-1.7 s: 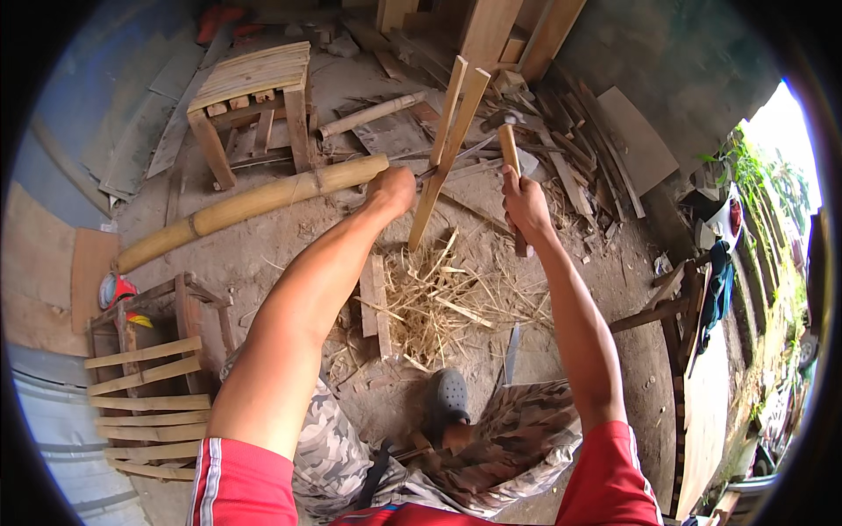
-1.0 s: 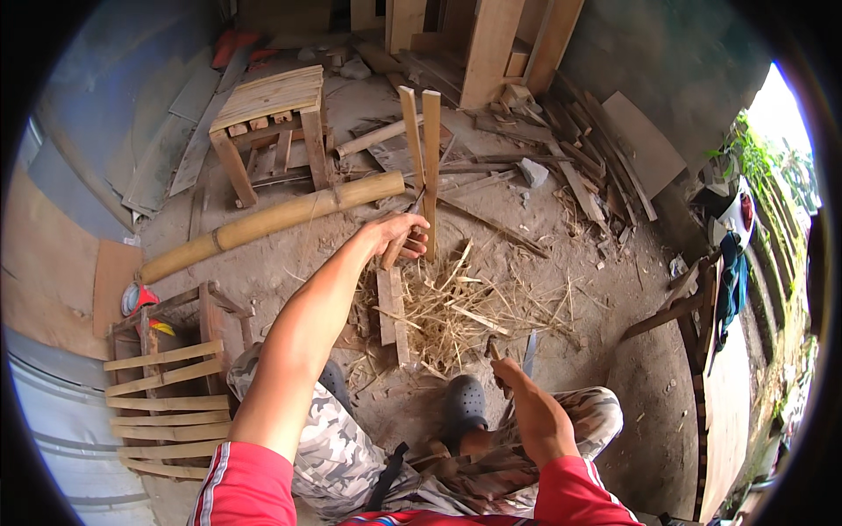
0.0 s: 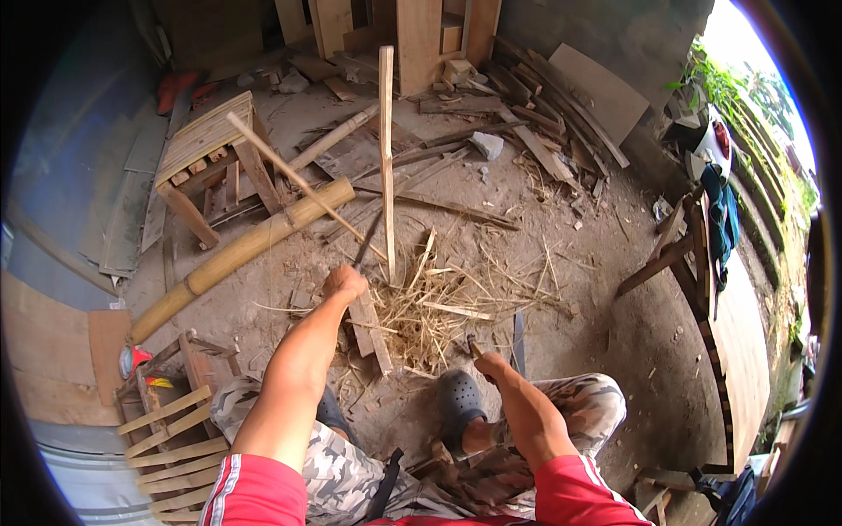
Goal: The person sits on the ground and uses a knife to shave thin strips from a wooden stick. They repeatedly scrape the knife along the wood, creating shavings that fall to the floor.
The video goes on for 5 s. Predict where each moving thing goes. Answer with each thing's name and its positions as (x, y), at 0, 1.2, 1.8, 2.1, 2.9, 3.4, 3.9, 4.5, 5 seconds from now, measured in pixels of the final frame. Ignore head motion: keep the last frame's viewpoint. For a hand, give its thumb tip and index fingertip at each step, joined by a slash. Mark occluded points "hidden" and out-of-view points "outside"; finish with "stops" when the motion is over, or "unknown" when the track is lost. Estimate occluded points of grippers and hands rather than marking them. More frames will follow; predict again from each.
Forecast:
long machete knife: (367, 242) (424, 314) (430, 309) (432, 296) (392, 257) (401, 246) (410, 240) (413, 250) (411, 237)
wooden-handled hammer: (476, 351) (460, 312) stops
split bamboo strip: (309, 188) (298, 298) (311, 302) (316, 292) (310, 306) (268, 344) (298, 371) (303, 362) (244, 328)
split bamboo strip: (387, 164) (405, 194) stops
left hand: (360, 279)/(352, 278) (404, 356)/(393, 337) (267, 325)/(263, 315) (272, 325)/(268, 318) (316, 322)/(308, 337) (260, 358)/(254, 356) (246, 367)/(222, 366) (258, 425)/(253, 408) (163, 319)/(163, 312)
right hand: (480, 367)/(481, 377) (402, 335)/(403, 349) (437, 344)/(441, 351) (439, 329)/(440, 335) (413, 298)/(423, 304) (407, 283)/(417, 290) (419, 282)/(429, 290) (428, 298)/(439, 300) (423, 287)/(436, 292)

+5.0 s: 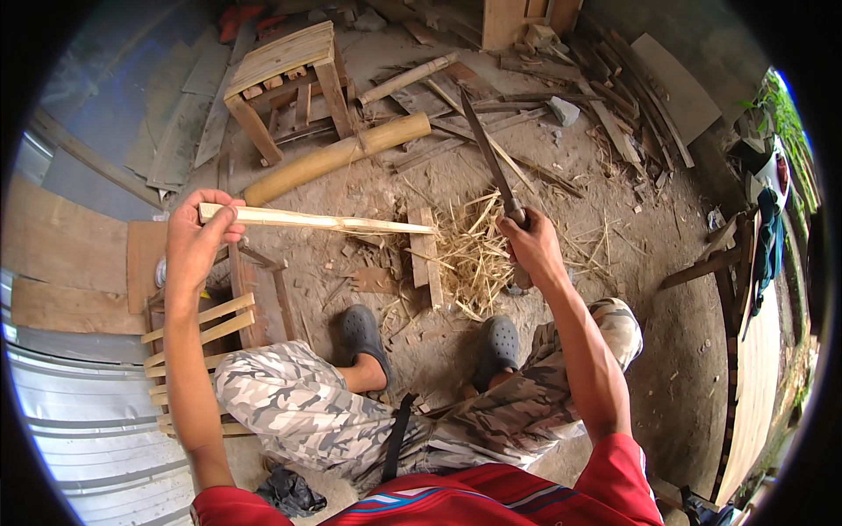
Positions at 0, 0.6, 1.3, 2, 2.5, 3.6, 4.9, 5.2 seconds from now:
long machete knife: (495, 171) (486, 171) (345, 262) (314, 284) (316, 276) (314, 275) (304, 253) (318, 259)
split bamboo strip: (322, 222) (322, 197) (319, 247) (339, 267) (334, 259) (336, 252) (332, 240) (330, 249)
left hand: (230, 208)/(231, 202) (193, 136)/(240, 147) (213, 271)/(245, 261) (208, 322)/(241, 318) (192, 295)/(222, 298) (190, 276)/(220, 285) (200, 204)/(229, 248) (201, 225)/(232, 269)
right hand: (500, 220)/(509, 228) (494, 223)/(504, 228) (367, 346)/(387, 345) (371, 348)/(386, 341) (374, 344)/(391, 340) (369, 341)/(383, 334) (357, 328)/(370, 327) (366, 327)/(377, 327)

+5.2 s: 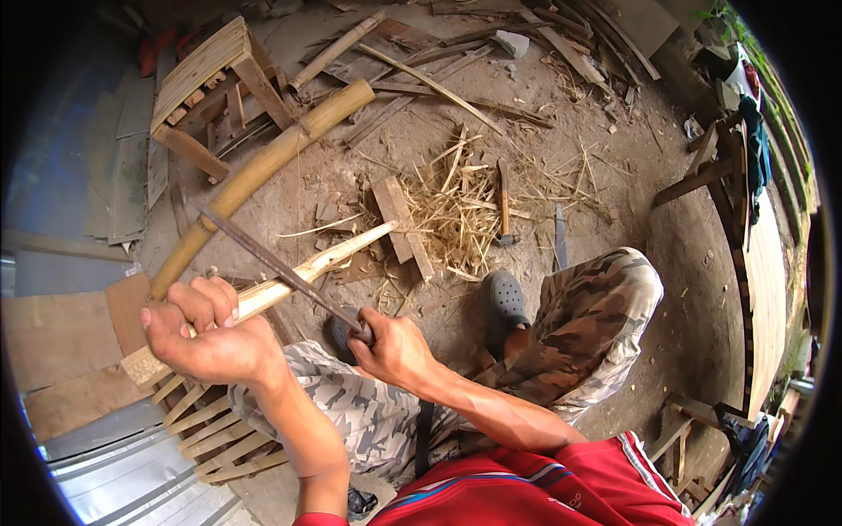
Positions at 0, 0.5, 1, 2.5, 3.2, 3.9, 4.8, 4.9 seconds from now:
long machete knife: (288, 275) (300, 278) (326, 267) (299, 270) (401, 255) (409, 248) (413, 254) (416, 253)
left hand: (140, 309)/(192, 340) (136, 330)/(187, 353) (138, 325)/(172, 348) (127, 323)/(160, 346) (130, 317)/(162, 343) (123, 309)/(154, 334) (124, 303)/(156, 331) (126, 302)/(159, 330)
right hand: (360, 332)/(372, 327) (365, 338)/(375, 331) (378, 321)/(388, 314) (365, 307)/(371, 307) (425, 287)/(428, 295) (421, 284)/(428, 285) (435, 288)/(438, 291) (439, 288)/(442, 291)

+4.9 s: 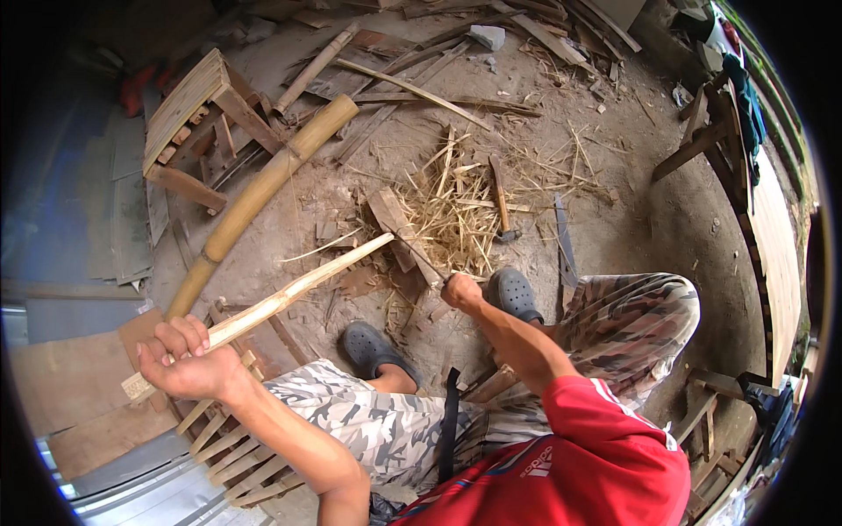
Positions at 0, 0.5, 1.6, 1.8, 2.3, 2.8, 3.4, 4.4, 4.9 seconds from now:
long machete knife: (418, 256) (368, 266) (357, 269) (375, 264) (383, 260) (423, 251) (378, 228) (277, 314) (297, 298)
split bamboo strip: (272, 304) (268, 304) (283, 306) (289, 299) (288, 297) (286, 288) (247, 293) (272, 313) (277, 313)
left hand: (134, 344)/(168, 367) (134, 341)/(171, 368) (143, 372)/(172, 391) (140, 365)/(170, 383) (140, 365)/(171, 385) (133, 345)/(167, 365) (118, 378)/(132, 324) (148, 425)/(177, 379) (150, 426)/(177, 379)
right hand: (445, 288)/(449, 291) (402, 299)/(408, 297) (401, 298)/(407, 299) (404, 295)/(409, 294) (416, 285)/(421, 288) (445, 283)/(449, 287) (414, 276)/(432, 274) (355, 362)/(366, 353) (370, 352)/(381, 343)

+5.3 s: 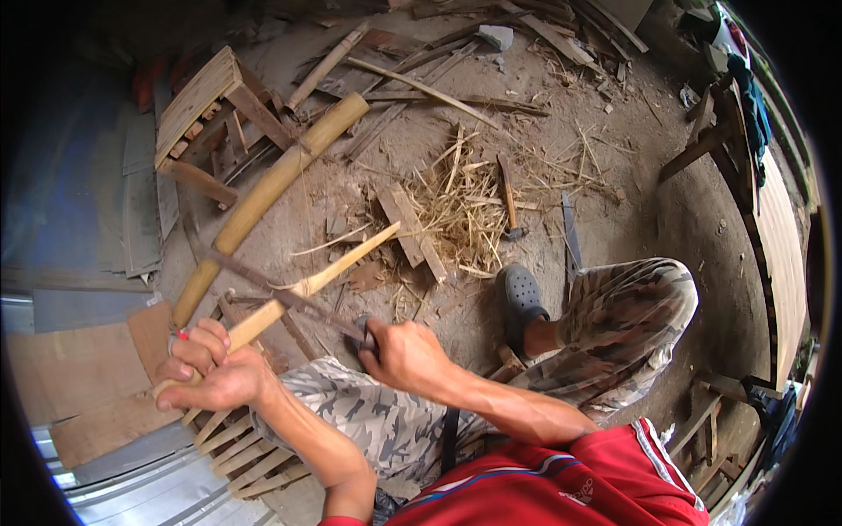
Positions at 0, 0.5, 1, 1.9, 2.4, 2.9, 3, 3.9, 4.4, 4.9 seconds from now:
long machete knife: (292, 300) (364, 262) (436, 243) (378, 260) (422, 216) (373, 247) (326, 271) (365, 261) (423, 248) (317, 272)
split bamboo strip: (289, 297) (298, 293) (291, 279) (288, 287) (272, 287) (257, 288) (261, 291) (293, 304) (292, 303) (286, 288)
left hand: (159, 413)/(189, 371) (159, 408)/(192, 364) (140, 393)/(173, 355) (138, 401)/(170, 362) (141, 397)/(161, 360) (140, 363)/(170, 331) (147, 370)/(174, 333) (194, 450)/(200, 376) (198, 459)/(200, 382) (160, 438)/(176, 371)
right hand: (367, 351)/(377, 343) (402, 315)/(412, 316) (455, 274)/(463, 277) (412, 289)/(421, 289) (443, 245)/(460, 250) (425, 303)/(449, 297) (409, 331)/(430, 322) (411, 309)/(421, 309) (448, 275)/(453, 277) (384, 291)/(390, 293)

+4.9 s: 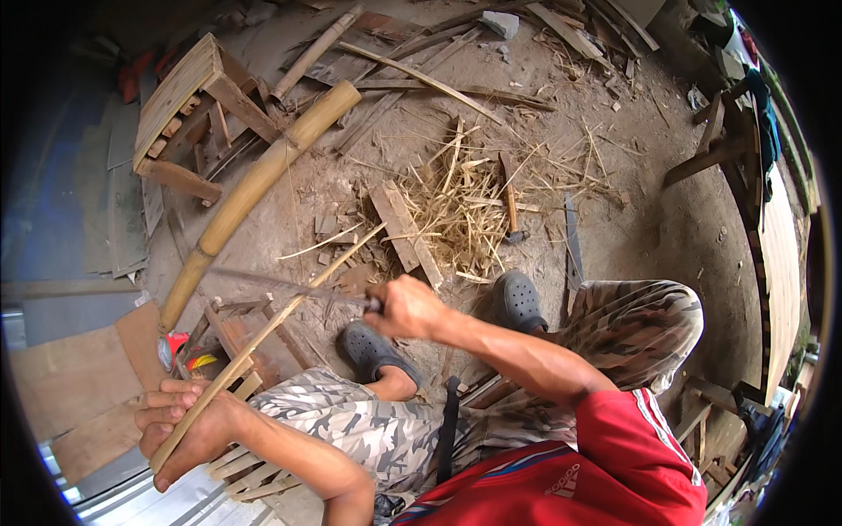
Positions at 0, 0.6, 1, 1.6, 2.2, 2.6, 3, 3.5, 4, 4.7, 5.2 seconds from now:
long machete knife: (305, 289) (336, 270) (372, 255) (420, 229) (419, 231) (375, 263) (316, 286) (388, 251) (403, 230) (459, 125) (561, 86)
split bamboo strip: (272, 325) (270, 308) (266, 311) (266, 311) (272, 307) (263, 321) (265, 316) (270, 316) (246, 332) (245, 265) (438, 141)
left hand: (163, 494)/(166, 424) (136, 478)/(153, 420) (135, 464)/(151, 408) (140, 460)/(153, 403) (142, 464)/(160, 407) (141, 469)/(157, 413) (143, 476)/(151, 415) (146, 477)/(156, 417) (145, 444)/(158, 392) (141, 419)/(157, 383) (277, 330)/(294, 309)
right hand: (377, 310)/(384, 310) (393, 296)/(400, 293) (418, 278)/(424, 279) (452, 248)/(457, 253) (441, 258)/(447, 266) (412, 284)/(416, 285) (389, 302)/(395, 299) (419, 277)/(427, 276) (447, 252)/(452, 251) (468, 194)/(489, 203) (496, 85)/(508, 95)

